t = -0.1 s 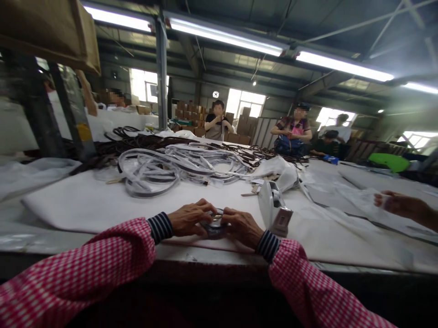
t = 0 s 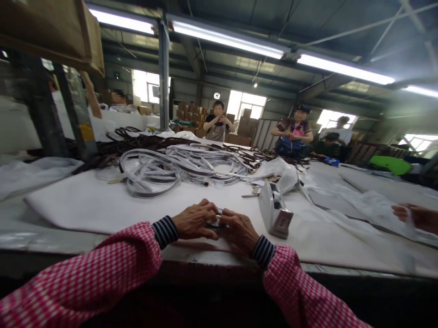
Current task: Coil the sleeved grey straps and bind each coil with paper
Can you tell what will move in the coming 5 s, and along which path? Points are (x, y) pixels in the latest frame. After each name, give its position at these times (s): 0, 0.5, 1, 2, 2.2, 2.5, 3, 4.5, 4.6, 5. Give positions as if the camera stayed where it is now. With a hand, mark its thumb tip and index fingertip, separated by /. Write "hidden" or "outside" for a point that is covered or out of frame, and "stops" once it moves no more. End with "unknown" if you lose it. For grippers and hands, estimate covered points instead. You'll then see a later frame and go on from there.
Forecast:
coiled grey strap in clear sleeve: (216, 224) (218, 216) (216, 213) (224, 199) (209, 192) (209, 193) (211, 200) (208, 195) stops
long tan paper strip: hidden hidden hidden hidden hidden (238, 193) (220, 201) hidden hidden hidden
left hand: (215, 237)/(222, 225) (213, 226)/(216, 226) (213, 225)/(220, 223) (222, 202)/(217, 210) (210, 184)/(210, 191) (207, 185)/(211, 190) (211, 192)/(215, 194) (208, 187)/(211, 191) stops
right hand: (221, 229)/(217, 227) (221, 228)/(221, 225) (225, 229)/(220, 221) (247, 195)/(242, 194) (248, 196)/(243, 196) (237, 193)/(235, 197) (227, 210)/(223, 213) (250, 185)/(253, 193) stops

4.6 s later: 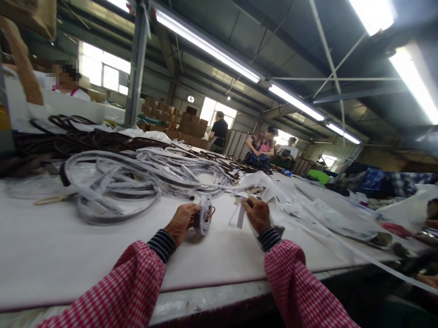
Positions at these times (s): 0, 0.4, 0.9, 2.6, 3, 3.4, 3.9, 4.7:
long tan paper strip: hidden hidden (231, 232) hidden (245, 235) stops
short pale paper strip: (241, 216) (242, 213) hidden (246, 208) (246, 206) (221, 220) (218, 220) (219, 225)
right hand: (243, 202)/(247, 209) (241, 200)/(244, 207) (228, 237)/(235, 241) (244, 213)/(246, 213) (247, 200)/(246, 205) (228, 229)/(230, 231) (216, 229)/(214, 231) (219, 225)/(213, 227)

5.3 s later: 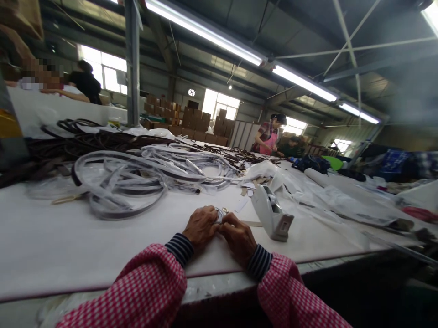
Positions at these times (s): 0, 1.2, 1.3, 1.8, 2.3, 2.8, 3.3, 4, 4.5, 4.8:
coiled grey strap in clear sleeve: (218, 218) (216, 222) (216, 218) (212, 221) (210, 219) (207, 215) (193, 213) (208, 208) (212, 214) (210, 212)
short pale paper strip: (220, 217) hidden hidden hidden hidden (207, 214) (197, 203) (214, 205) (217, 212) (216, 209)
left hand: (219, 227)/(217, 227) (213, 219)/(215, 215) (215, 224)/(213, 224) (210, 231)/(214, 229) (211, 228)/(211, 226) (209, 219)/(206, 223) (198, 200)/(199, 210) (206, 213)/(205, 215) (210, 220)/(208, 222) (210, 217)/(207, 218)
right hand: (220, 228)/(219, 235) (217, 226)/(220, 223) (216, 224)/(220, 221) (213, 225)/(211, 225) (213, 222)/(213, 224) (213, 221)/(211, 223) (207, 206)/(198, 197) (293, 209)/(291, 211) (287, 211)/(289, 213) (293, 218)/(296, 223)

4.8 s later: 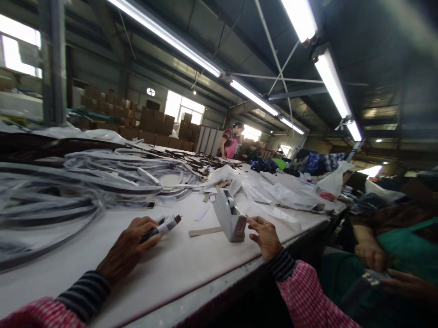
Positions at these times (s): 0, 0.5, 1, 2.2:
coiled grey strap in clear sleeve: (163, 228) (156, 223) (157, 225) (153, 232)
short pale paper strip: (170, 223) (162, 219) (164, 220) hidden
left hand: (162, 234)/(160, 236) (156, 226)/(158, 229) (159, 229)/(157, 234) (156, 219)/(149, 234)
right hand: (246, 218)/(249, 222) (242, 234)/(250, 239) (166, 219)/(175, 227) (160, 218)/(165, 231)

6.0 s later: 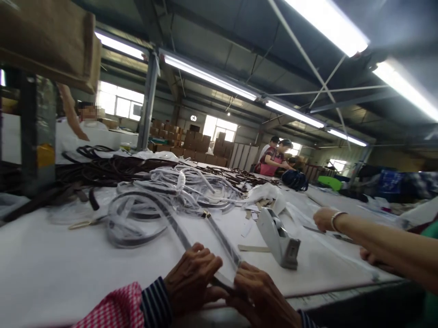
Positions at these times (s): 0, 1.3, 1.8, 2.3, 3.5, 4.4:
long grey strap in clear sleeve: (216, 278) (232, 323) outside outside (293, 312) outside
left hand: (231, 303)/(218, 275) outside/(234, 313) unknown

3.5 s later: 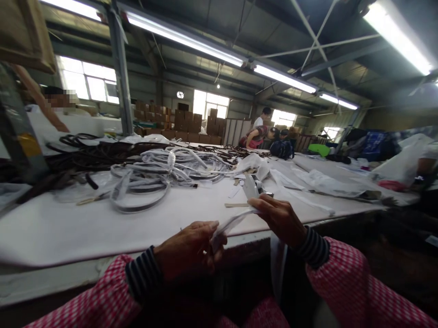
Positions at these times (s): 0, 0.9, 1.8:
long grey strap in clear sleeve: (236, 219) (237, 229) (222, 227)
left hand: (220, 223)/(224, 245) (216, 253)/(215, 260) (196, 240)/(194, 253)
right hand: (255, 209)/(248, 205) (261, 212)/(252, 207) (248, 228)/(251, 235)

